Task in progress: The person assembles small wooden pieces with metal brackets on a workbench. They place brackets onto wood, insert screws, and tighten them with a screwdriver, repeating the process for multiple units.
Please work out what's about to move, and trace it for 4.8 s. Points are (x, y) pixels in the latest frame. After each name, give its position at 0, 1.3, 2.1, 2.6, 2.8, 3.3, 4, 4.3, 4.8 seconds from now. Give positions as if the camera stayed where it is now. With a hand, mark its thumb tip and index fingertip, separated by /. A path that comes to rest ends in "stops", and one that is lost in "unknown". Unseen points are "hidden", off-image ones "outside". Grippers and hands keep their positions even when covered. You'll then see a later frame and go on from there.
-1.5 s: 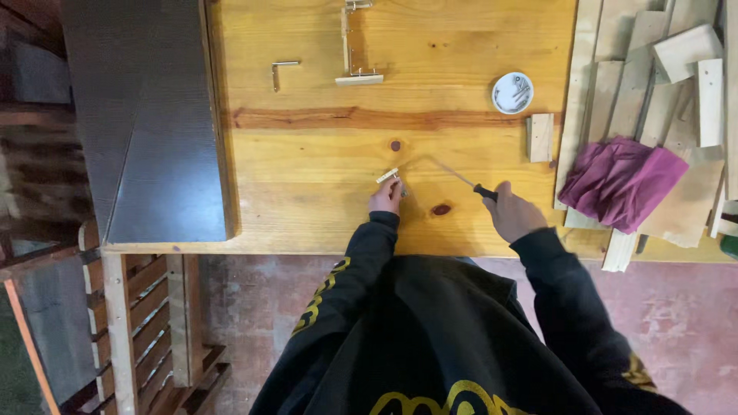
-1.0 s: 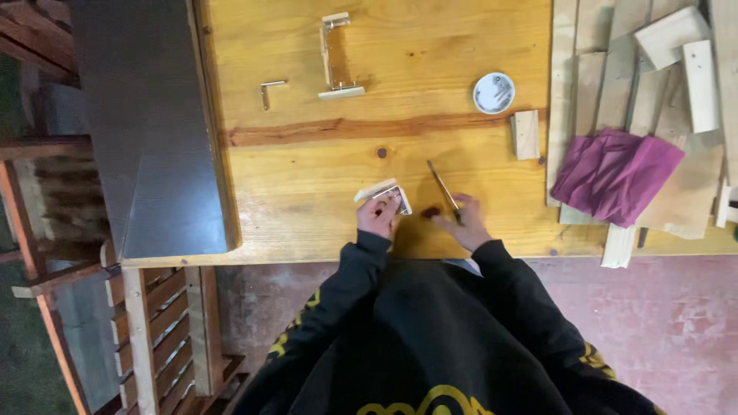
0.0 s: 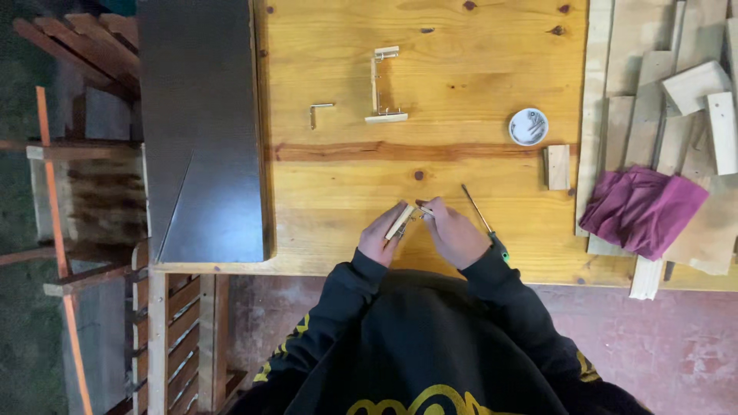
assembled L-shaped wood and bracket unit: (408, 216) (430, 56) (418, 50) (434, 63) stops
small rectangular wooden block: (558, 167) (558, 167) (558, 167) (558, 167) (558, 167) (561, 169) (431, 233) (424, 233) (431, 228)
left hand: (403, 227)/(405, 203) (402, 184)/(389, 171) (363, 155)/(360, 144) (332, 138)/(303, 124) (330, 125)/(311, 118) (402, 266)/(402, 248) (422, 267)/(415, 237) (408, 258)/(399, 223) (410, 247)/(406, 210)
right hand: (424, 219)/(426, 213) (439, 67)/(439, 53) (420, 66)/(426, 43) (454, 154)/(461, 144) (473, 218)/(478, 212) (549, 188)/(582, 186) (441, 249)/(447, 230) (438, 244)/(443, 223) (474, 242)/(486, 226)

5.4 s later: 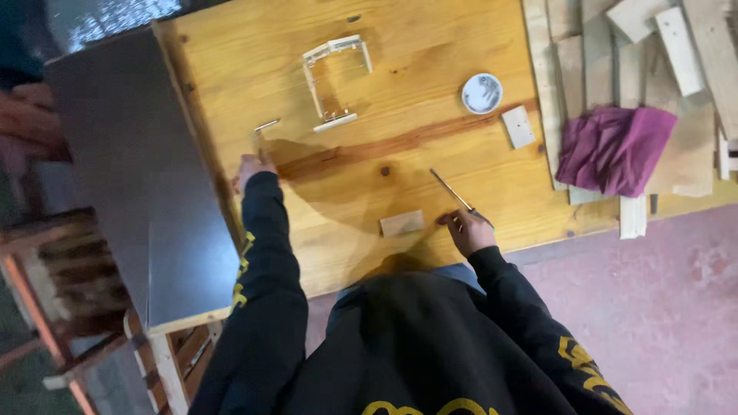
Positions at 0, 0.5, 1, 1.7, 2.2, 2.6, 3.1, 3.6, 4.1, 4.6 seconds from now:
metal L-bracket: (261, 130) (257, 133) (371, 262) (392, 230) stops
left hand: (266, 148)/(251, 159) (262, 146)/(258, 150) (365, 264)/(358, 270) (391, 237)/(389, 224) (387, 234)/(386, 225) stops
right hand: (445, 217)/(448, 219) (443, 220)/(444, 218) (401, 253)/(400, 255) (399, 227)/(401, 228) (404, 226)/(409, 221) stops

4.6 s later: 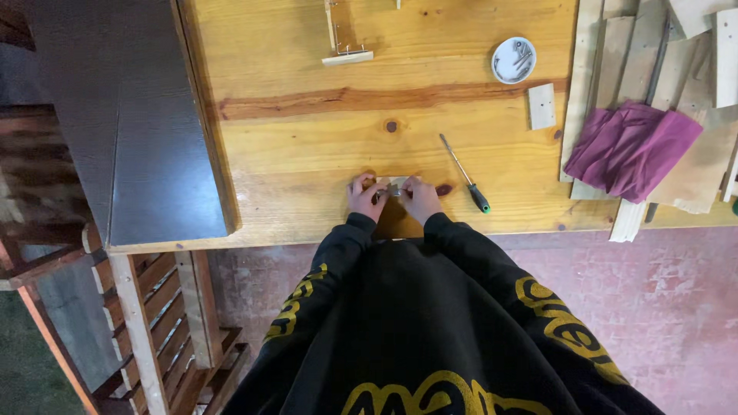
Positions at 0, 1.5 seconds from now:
small rectangular wooden block: (391, 184) (417, 179)
metal L-bracket: (390, 190) (406, 186)
left hand: (386, 192)/(384, 188) (406, 187)/(387, 167)
right hand: (401, 193)/(404, 189) (550, 37)/(544, 44)

